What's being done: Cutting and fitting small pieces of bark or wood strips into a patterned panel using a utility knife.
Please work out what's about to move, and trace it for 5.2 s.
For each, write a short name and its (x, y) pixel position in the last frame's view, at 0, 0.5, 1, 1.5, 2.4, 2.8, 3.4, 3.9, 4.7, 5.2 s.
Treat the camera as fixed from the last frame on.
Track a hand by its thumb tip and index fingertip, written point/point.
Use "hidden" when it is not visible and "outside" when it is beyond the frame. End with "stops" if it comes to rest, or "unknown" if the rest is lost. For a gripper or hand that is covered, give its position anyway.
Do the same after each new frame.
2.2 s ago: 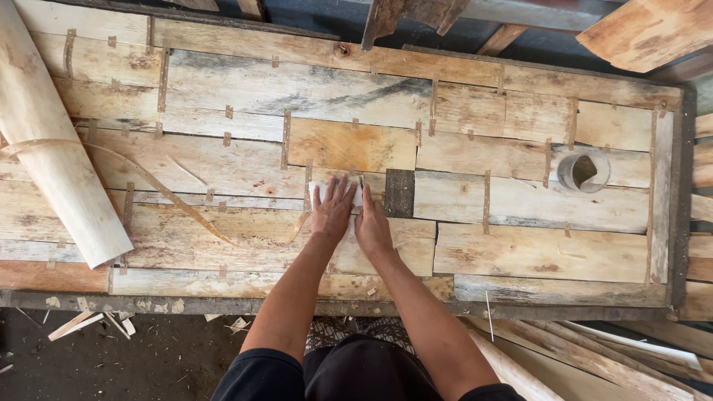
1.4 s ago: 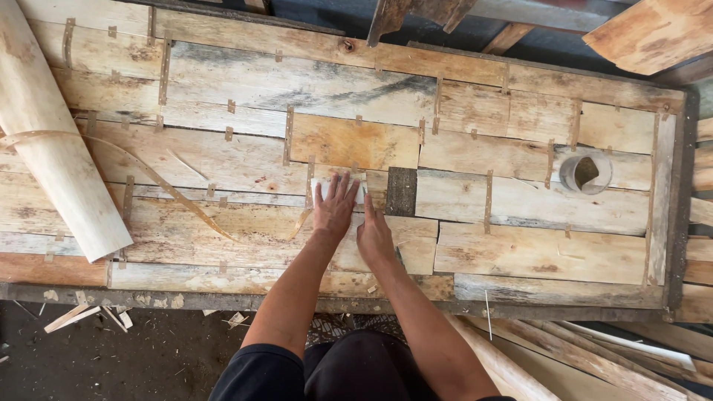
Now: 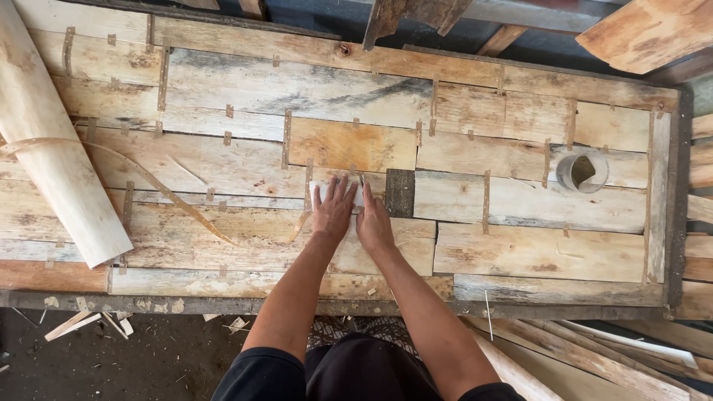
small white veneer piece: (336, 195) (336, 195) (337, 195) (339, 195) (362, 194) (372, 205) (393, 208) (405, 197) stops
red utility knife: hidden hidden hidden (367, 213) (369, 260) stops
thin white veneer offcut: hidden hidden hidden hidden (382, 202) (398, 195) hidden hidden hidden hidden
left hand: (351, 206)/(356, 181) (351, 205)/(356, 181) (349, 206)/(356, 181) (351, 205)/(355, 181) (363, 211)/(363, 178) (376, 224)/(376, 187) (385, 202)/(380, 187) (398, 225)/(397, 198) (397, 221)/(398, 198) (396, 217)/(400, 200)
right hand: (361, 212)/(368, 182) (361, 213)/(369, 182) (361, 216)/(368, 184) (363, 241)/(370, 209) (380, 205)/(384, 194) (398, 203)/(398, 204) (411, 222)/(412, 219) (414, 209)/(422, 203) (417, 217)/(421, 192) (413, 218)/(421, 191)

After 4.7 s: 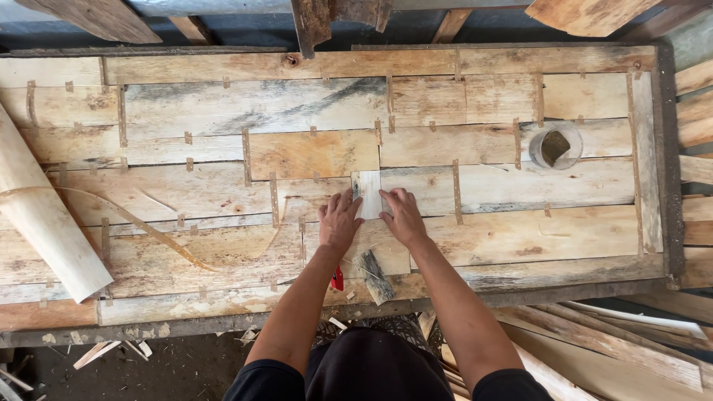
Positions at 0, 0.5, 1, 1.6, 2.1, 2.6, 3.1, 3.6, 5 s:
clear plastic cup with sponge: (555, 147) (555, 147) (555, 147) (555, 147) (555, 147) (555, 147) (543, 142) (468, 164) (459, 178)
long brown paper tape: (134, 218) (134, 218) (134, 218) (124, 208) (149, 212) (209, 216) (222, 216) (216, 211) (142, 212)
left hand: (362, 223)/(360, 199) (360, 219)/(361, 201) (347, 218)/(357, 201) (268, 237)/(266, 236) (331, 239)/(328, 237) (415, 209)/(417, 202) (444, 195)/(439, 195) (414, 201)/(410, 198) (339, 222)/(339, 221)
right hand: (380, 216)/(381, 190) (376, 218)/(381, 190) (383, 216)/(381, 194) (339, 227)/(343, 224) (349, 230)/(349, 230) (489, 189)/(487, 186) (539, 156)/(528, 165) (476, 179)/(481, 179) (365, 216)/(365, 218)

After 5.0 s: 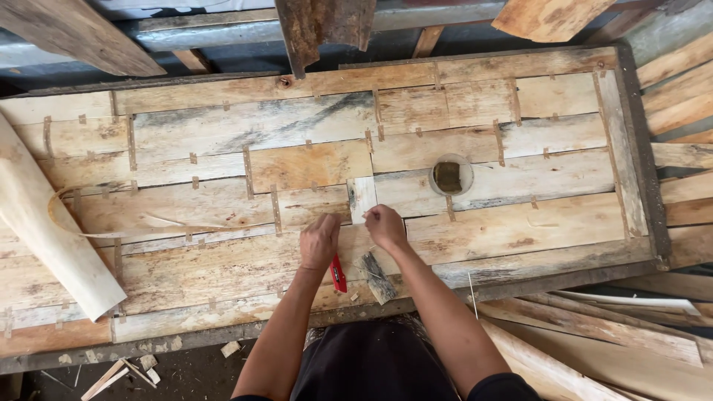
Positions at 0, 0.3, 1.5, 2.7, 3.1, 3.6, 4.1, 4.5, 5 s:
long brown paper tape: (156, 231) (199, 223) stops
short brown paper tape strip: hidden (367, 212) (460, 179) (456, 166) (439, 185) (435, 189) (412, 199) (387, 221) (382, 218)
left hand: (340, 222)/(340, 221) (307, 201)/(302, 181) (449, 186)/(450, 197) (446, 176)/(433, 190) (434, 193)/(421, 210) (418, 207)/(410, 222) (406, 222)/(401, 239) (371, 204)/(368, 199) (362, 189)/(361, 165)
right hand: (365, 216)/(365, 219) (371, 211)/(364, 216) (464, 172)/(459, 173) (444, 174)/(469, 163) (444, 171)/(463, 162) (471, 152)/(476, 153) (415, 172)/(416, 171) (380, 189)/(383, 184) (377, 183)/(378, 178)

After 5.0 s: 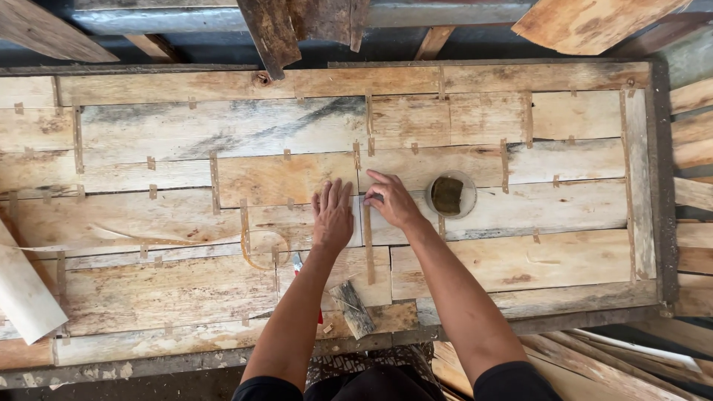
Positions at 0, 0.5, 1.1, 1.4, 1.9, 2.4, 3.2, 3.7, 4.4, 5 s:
short brown paper tape strip: (369, 244) (370, 245) (367, 239) (365, 232) stops
left hand: (349, 210)/(349, 184) (353, 208)/(357, 159) (351, 206)/(359, 168) (352, 206)/(359, 168) (352, 206)/(359, 169) (352, 206)/(359, 169) (350, 204)/(359, 167) (351, 205)/(359, 167) (342, 210)/(357, 189) (345, 210)/(350, 190)
right hand: (366, 204)/(368, 199) (364, 207)/(369, 202) (362, 198)/(366, 196) (359, 192)/(363, 190) (358, 188)/(362, 187) (357, 189)/(362, 184) (358, 188)/(369, 177) (357, 200)/(365, 174) (359, 189)/(369, 170) (357, 197)/(371, 180)

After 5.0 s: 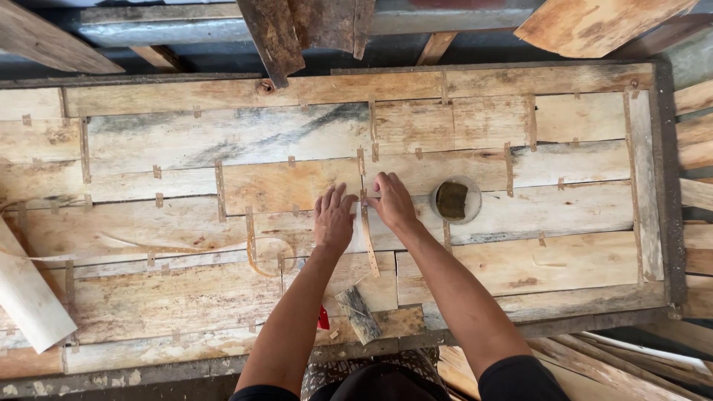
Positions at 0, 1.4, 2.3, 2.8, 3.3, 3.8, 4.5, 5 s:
short brown paper tape strip: (368, 238) hidden (375, 256) (332, 247) (335, 244) (382, 243) (454, 205) (448, 198)
left hand: (351, 217)/(355, 197) (400, 254)/(397, 256) (369, 272)/(369, 272) (331, 266)/(333, 268) (332, 267)/(333, 270) (376, 263)/(376, 259) (443, 222)/(441, 225) (442, 212)/(427, 205)
right hand: (362, 204)/(376, 187) (361, 211)/(379, 195) (364, 226)/(372, 205) (356, 257)/(356, 239) (357, 266)/(358, 254) (386, 243)/(385, 241) (463, 209)/(472, 197) (444, 200)/(475, 176)

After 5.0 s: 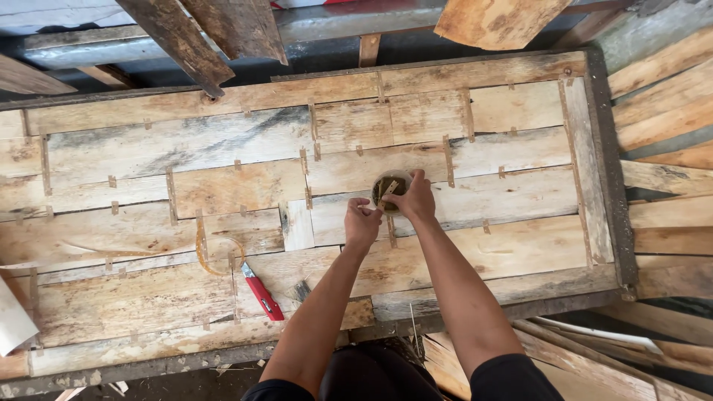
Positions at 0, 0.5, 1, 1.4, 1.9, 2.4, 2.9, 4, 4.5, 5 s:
short brown paper tape strip: (387, 195) (378, 217) (315, 263) (316, 269) (315, 269) (314, 267) hidden (308, 264) (375, 210) (386, 189)
left hand: (381, 209)/(368, 203) (371, 239)/(372, 239) (317, 280)/(321, 283) (317, 285)/(321, 291) (317, 286)/(321, 291) (317, 284)/(321, 289) (326, 285)/(325, 289) (305, 277)/(308, 276) (365, 223)/(366, 226) (382, 195)/(370, 193)
right hand: (383, 197)/(414, 173) (395, 177)/(417, 168) (319, 242)/(324, 240) (311, 249)/(322, 245) (309, 250)/(322, 246) (310, 255)/(322, 245) (314, 257)/(327, 242) (315, 259)/(318, 245) (376, 209)/(380, 207) (386, 187)/(419, 163)

